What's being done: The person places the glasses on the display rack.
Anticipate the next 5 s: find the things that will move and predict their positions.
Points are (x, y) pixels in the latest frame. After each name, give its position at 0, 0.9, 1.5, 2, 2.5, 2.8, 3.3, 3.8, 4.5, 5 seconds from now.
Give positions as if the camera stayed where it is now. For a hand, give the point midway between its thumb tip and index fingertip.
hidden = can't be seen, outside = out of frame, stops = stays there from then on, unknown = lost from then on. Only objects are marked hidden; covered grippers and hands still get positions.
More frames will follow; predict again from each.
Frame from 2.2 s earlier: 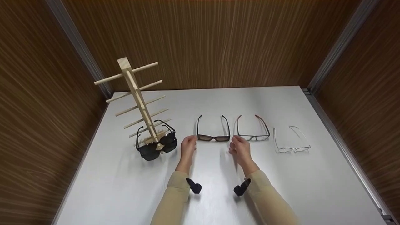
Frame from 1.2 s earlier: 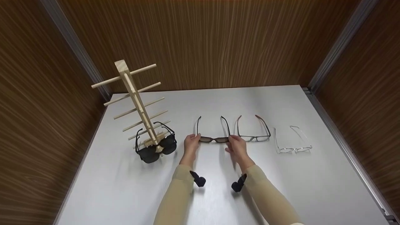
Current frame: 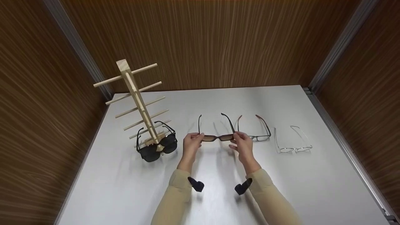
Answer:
brown-lensed sunglasses: (217, 137) (218, 134) (212, 134) (207, 136) (200, 139) (195, 140) (187, 143) (177, 143) (160, 142) (155, 137)
left hand: (205, 132) (202, 130) (194, 132) (188, 136) (180, 142) (175, 146) (167, 149) (157, 149) (141, 143) (135, 138)
right hand: (238, 131) (239, 125) (233, 123) (227, 123) (219, 124) (213, 125) (205, 127) (195, 128) (183, 126) (177, 125)

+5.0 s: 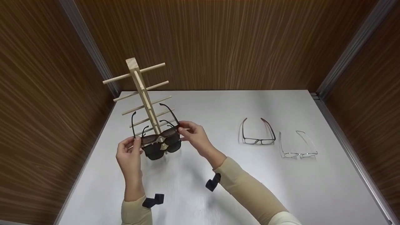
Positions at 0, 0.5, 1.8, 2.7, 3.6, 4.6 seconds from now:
left hand: (140, 135) (141, 134) (143, 144) (169, 151) (193, 154) (221, 152)
right hand: (182, 124) (181, 122) (199, 130) (217, 138) (234, 146) (259, 148)

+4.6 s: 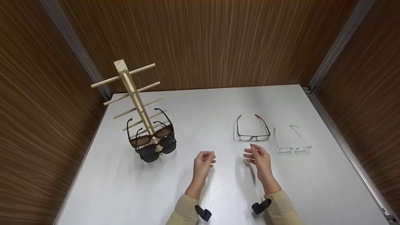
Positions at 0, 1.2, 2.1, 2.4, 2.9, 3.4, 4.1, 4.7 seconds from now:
gray glasses with red-tipped arms: (254, 136) (254, 136) (254, 136) (254, 136) (250, 138) (245, 138) (238, 139) (236, 139)
left hand: (216, 151) (238, 142) (243, 132) (244, 132) (240, 133) (233, 134) (227, 134) (224, 135)
right hand: (254, 145) (273, 138) (270, 132) (269, 133) (267, 135) (263, 134) (257, 135) (255, 134)

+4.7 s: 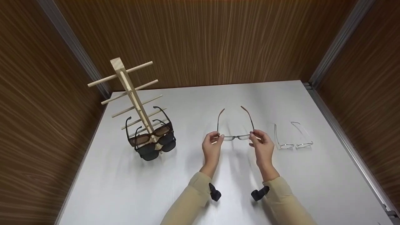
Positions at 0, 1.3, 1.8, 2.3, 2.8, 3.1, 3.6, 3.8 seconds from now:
gray glasses with red-tipped arms: (236, 136) (223, 135) (216, 137) (204, 139) (187, 136) (178, 136) (166, 133) (159, 133)
left hand: (224, 133) (208, 134) (200, 140) (187, 144) (170, 143) (161, 144) (146, 142) (140, 137)
right hand: (255, 131) (243, 125) (235, 125) (224, 124) (207, 121) (198, 120) (184, 117) (179, 115)

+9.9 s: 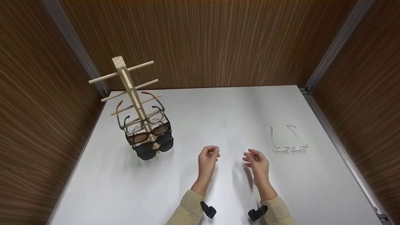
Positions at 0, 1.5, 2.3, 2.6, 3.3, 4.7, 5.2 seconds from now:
left hand: (221, 147) (246, 151) (255, 151) (259, 152) (270, 151) (278, 148) (280, 146)
right hand: (250, 150) (286, 156) (306, 154) (312, 152) (320, 152) (311, 144) (307, 143)

